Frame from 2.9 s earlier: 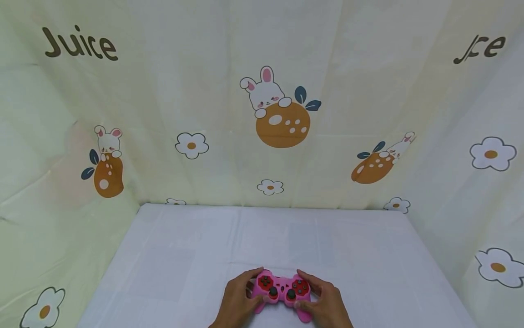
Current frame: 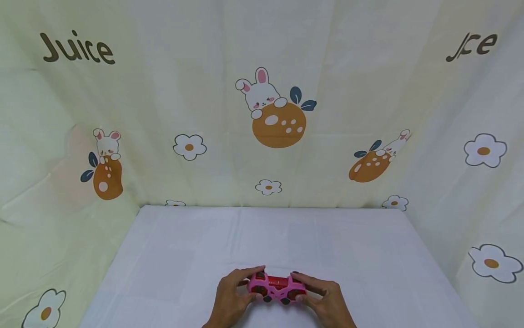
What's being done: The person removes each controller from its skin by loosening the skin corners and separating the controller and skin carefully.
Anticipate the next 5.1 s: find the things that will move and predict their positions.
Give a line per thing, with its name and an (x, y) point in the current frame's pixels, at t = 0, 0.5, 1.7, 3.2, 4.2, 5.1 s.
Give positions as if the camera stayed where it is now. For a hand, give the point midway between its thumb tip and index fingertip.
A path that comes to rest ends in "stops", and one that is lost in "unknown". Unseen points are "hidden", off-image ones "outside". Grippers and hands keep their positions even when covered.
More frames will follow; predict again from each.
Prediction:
red game controller: (278, 288) (277, 290) (276, 298) (274, 306) (276, 304) (275, 302)
pink silicone controller skin: (278, 293) (277, 297) (276, 305) (278, 312) (279, 310) (277, 308)
left hand: (273, 277) (273, 273) (280, 292) (277, 298) (278, 296) (276, 294)
right hand: (300, 280) (299, 277) (295, 295) stops

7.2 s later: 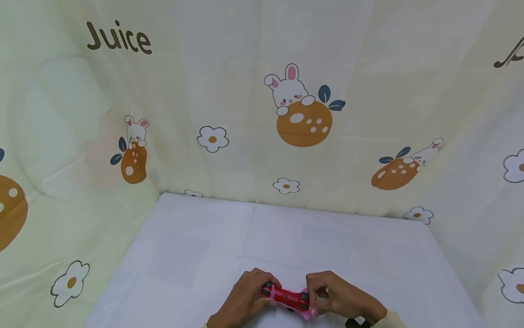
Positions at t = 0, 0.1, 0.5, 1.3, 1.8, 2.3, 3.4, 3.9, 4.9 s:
left hand: (287, 290) (287, 290) (288, 290) (292, 286) (285, 286) (285, 287) (282, 282) (273, 285) (270, 304)
right hand: (318, 304) (319, 301) (309, 294) (302, 297) (302, 299) stops

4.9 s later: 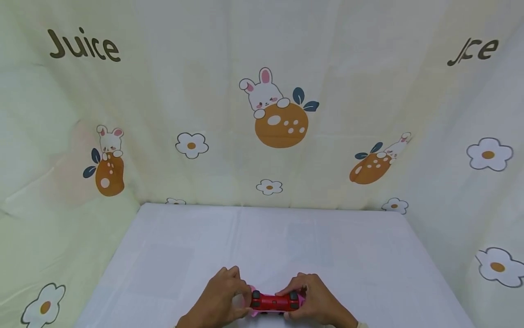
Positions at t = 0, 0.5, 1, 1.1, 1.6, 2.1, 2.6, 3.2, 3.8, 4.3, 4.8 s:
red game controller: (275, 302) (275, 301) (275, 301) (274, 299) (274, 288) (273, 285) (270, 289) stops
pink silicone controller skin: (274, 311) (274, 310) (274, 309) (274, 308) (273, 297) (273, 290) (270, 289) stops
left hand: (258, 305) (257, 301) (260, 293) (261, 294) (260, 284) (261, 274) (258, 275) (262, 274) (261, 277) stops
right hand: (288, 299) (288, 297) (287, 296) (287, 296) (290, 279) (297, 274) (295, 278) (293, 274) (295, 277) stops

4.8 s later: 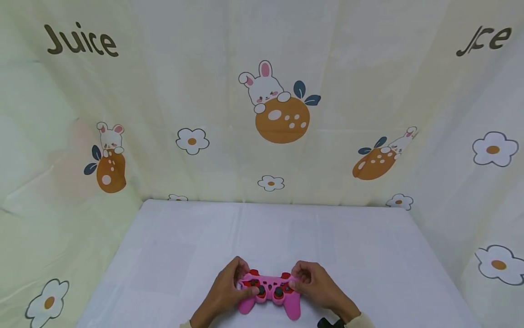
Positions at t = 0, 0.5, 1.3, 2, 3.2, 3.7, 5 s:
left hand: (262, 276) (271, 279) (272, 281) stops
right hand: (298, 276) (288, 278) (289, 282) (287, 289) (282, 293) stops

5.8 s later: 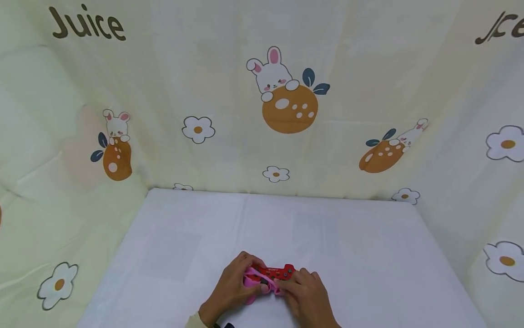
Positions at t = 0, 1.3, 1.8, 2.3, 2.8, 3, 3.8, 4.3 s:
right hand: (286, 284) (287, 276) (285, 277) (286, 276) (288, 273) (291, 273) (291, 285) (285, 279)

